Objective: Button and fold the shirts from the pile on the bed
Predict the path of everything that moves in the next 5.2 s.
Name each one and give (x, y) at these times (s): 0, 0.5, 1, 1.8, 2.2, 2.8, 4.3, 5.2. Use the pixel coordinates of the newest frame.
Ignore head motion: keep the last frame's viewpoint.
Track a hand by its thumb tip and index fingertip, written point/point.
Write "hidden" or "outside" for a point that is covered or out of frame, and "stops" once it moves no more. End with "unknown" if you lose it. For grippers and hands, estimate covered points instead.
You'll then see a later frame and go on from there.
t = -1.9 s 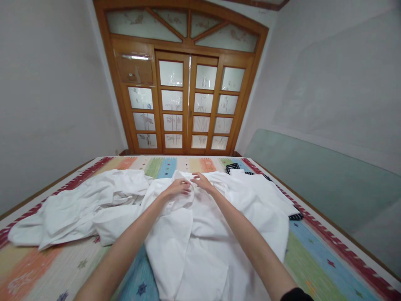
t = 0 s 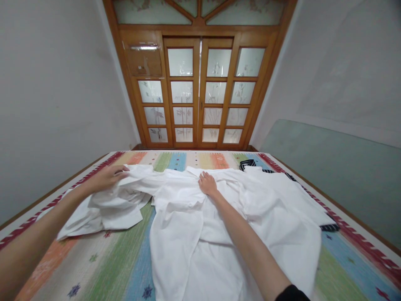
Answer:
white button-up shirt: (208, 224) (207, 218) (207, 217) (209, 217) (210, 218) (208, 226) (214, 233) (215, 233)
left hand: (129, 178)/(129, 178) (125, 186)/(129, 179) unknown
right hand: (200, 180)/(199, 175) (202, 175)/(203, 171) (203, 173)/(203, 169) (206, 186)/(202, 186) (201, 200)/(198, 193) (201, 212)/(197, 201) outside (308, 241)/(306, 240)

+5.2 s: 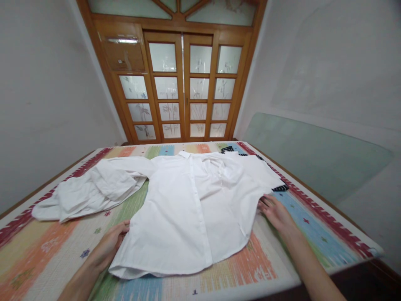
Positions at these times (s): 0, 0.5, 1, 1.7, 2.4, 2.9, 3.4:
left hand: (133, 230)/(135, 224) (128, 229)/(130, 230) (131, 223)/(128, 231) (130, 225)/(128, 232) (138, 238)/(126, 244) (129, 249)/(121, 244) (162, 187)/(159, 184)
right hand: (263, 196)/(263, 197) (283, 187)/(283, 183) unknown

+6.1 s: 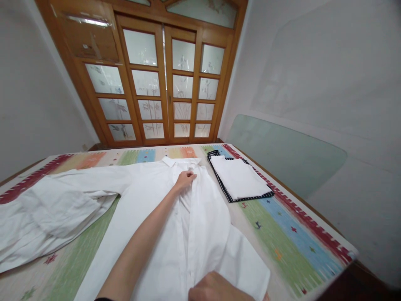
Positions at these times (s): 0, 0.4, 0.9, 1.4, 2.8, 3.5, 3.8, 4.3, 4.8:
white button-up shirt: (179, 219) (176, 223) (170, 223) (170, 221) (170, 221) (170, 219) stops
left hand: (197, 173)/(193, 178) (176, 175)/(175, 179) (173, 182)/(171, 181) (167, 188)/(170, 184) (164, 190)/(167, 187) (161, 188)/(153, 183) (162, 189)/(153, 183) unknown
right hand: outside (239, 235)/(240, 235) (240, 255)/(252, 257) (213, 189)/(211, 188) (206, 184)/(203, 181) (202, 162)/(200, 162) (207, 153)/(205, 153) unknown

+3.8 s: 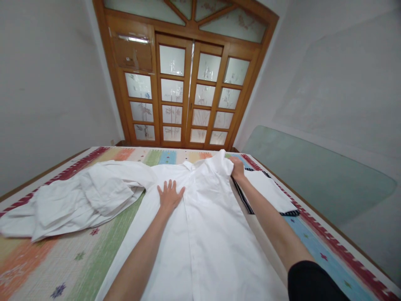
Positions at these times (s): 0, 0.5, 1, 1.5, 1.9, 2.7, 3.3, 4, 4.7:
white button-up shirt: (187, 219) (187, 218) (187, 217) (186, 211) (186, 209) (188, 206) (188, 206) (187, 208) (189, 213)

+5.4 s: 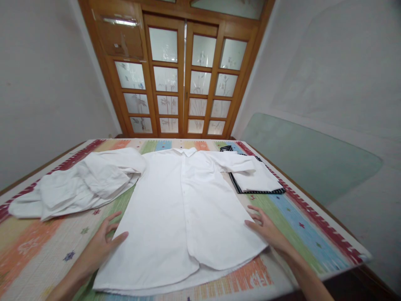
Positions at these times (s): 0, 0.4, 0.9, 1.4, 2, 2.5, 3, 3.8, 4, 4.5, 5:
left hand: (127, 227)/(120, 213) (116, 233)/(112, 225) unknown
right hand: (246, 219)/(247, 207) (251, 229)/(250, 219) (245, 242)/(244, 238) (191, 279)/(192, 277) (191, 295)/(195, 292) (196, 287)/(202, 284) (237, 174)/(234, 171) (250, 165)/(249, 165) (253, 163)/(251, 160) (223, 154)/(220, 154) (208, 156)/(209, 155)

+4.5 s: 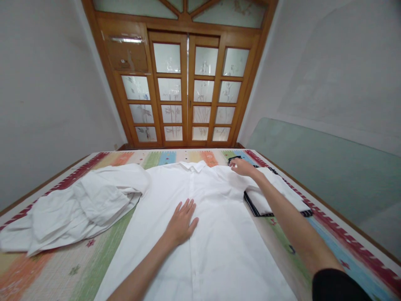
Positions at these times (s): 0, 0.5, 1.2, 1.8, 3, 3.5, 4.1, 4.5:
white button-up shirt: (192, 219) (190, 217) (192, 212) stops
left hand: (197, 220)/(197, 205) (188, 197)/(188, 190) (160, 173)/(154, 169) (177, 163)/(178, 165) (181, 169)/(178, 166) (186, 170)/(186, 172) (190, 169)/(191, 169) (191, 168)/(192, 167)
right hand: (234, 168)/(230, 168) (216, 169)/(217, 167) (224, 167)/(225, 166) (196, 168)/(197, 163) (195, 169)/(195, 165) (193, 170)/(191, 167) stops

